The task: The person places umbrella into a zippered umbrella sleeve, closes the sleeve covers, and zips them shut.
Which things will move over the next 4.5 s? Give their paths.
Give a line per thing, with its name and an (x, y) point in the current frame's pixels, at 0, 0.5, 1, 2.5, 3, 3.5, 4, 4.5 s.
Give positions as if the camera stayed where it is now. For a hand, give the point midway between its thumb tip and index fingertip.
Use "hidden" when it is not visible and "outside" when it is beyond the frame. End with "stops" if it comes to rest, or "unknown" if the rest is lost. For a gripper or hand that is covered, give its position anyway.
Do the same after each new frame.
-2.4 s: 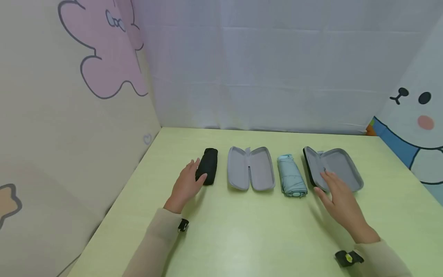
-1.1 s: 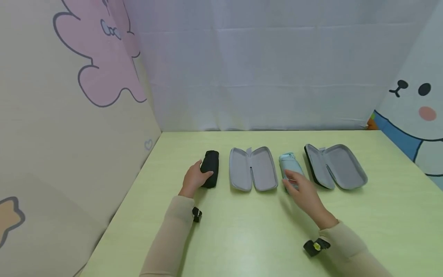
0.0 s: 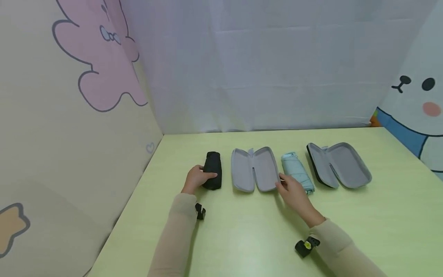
black folded umbrella: (213, 170) (213, 170) (212, 170) (213, 162) (215, 160) (217, 158) (222, 157) (226, 157)
left hand: (208, 171) (208, 170) (207, 171) (209, 162) (210, 161) (212, 159) (217, 158) (222, 158)

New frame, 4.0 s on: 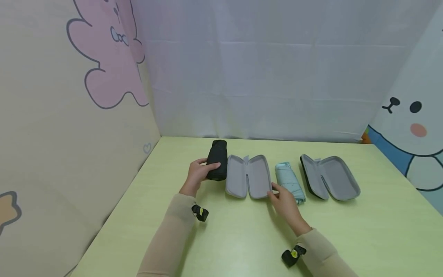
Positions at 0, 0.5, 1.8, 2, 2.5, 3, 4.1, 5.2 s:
black folded umbrella: (217, 160) (222, 160) (232, 164) (233, 165) (235, 168) (234, 172) (234, 176) (235, 176)
left hand: (213, 161) (218, 161) (227, 165) (228, 166) (231, 168) (230, 172) (231, 178) (232, 177)

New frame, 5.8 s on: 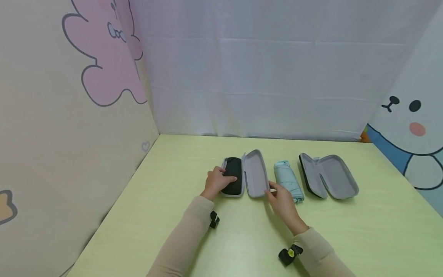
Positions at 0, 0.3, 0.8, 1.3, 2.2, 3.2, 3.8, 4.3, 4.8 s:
cream zippered umbrella case with gray lining: (245, 175) (245, 175) (244, 174) (243, 174) (242, 174) (240, 173) (238, 173) stops
left hand: (228, 174) (223, 172) (219, 171) stops
right hand: (266, 186) (265, 185) (263, 183) (261, 182) (256, 180) (249, 179) (245, 179) (243, 180) (240, 182)

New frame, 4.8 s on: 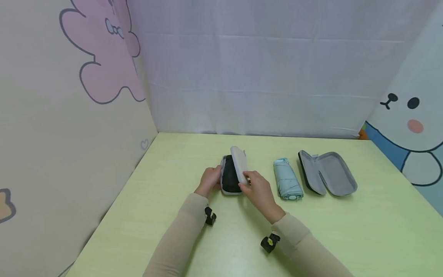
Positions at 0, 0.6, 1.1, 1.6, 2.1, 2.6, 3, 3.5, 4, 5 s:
left hand: (218, 170) (220, 169) (221, 169) (224, 171) (227, 174) (226, 174) (225, 172) (226, 172) (228, 173) (231, 168)
right hand: (240, 179) (234, 180) (229, 182) (228, 187) (225, 186) (238, 175) (243, 177) (242, 176) (242, 177) (247, 170)

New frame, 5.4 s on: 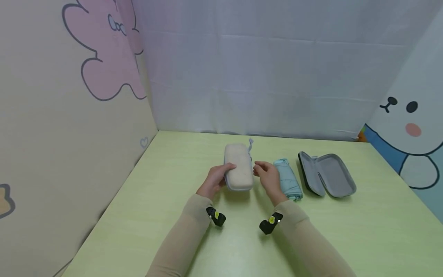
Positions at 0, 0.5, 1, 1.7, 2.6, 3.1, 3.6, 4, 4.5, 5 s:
right hand: (254, 164) (253, 162) (255, 163) (256, 164) (257, 168) (256, 169) (255, 170) (255, 171) (254, 173) (253, 175)

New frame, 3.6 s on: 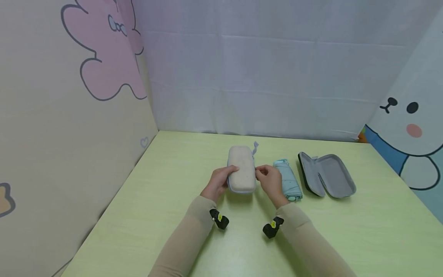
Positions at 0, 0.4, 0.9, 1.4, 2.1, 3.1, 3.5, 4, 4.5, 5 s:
right hand: (255, 171) (255, 172) (254, 174) (253, 175) (252, 177) (251, 180) (251, 180) (251, 179) stops

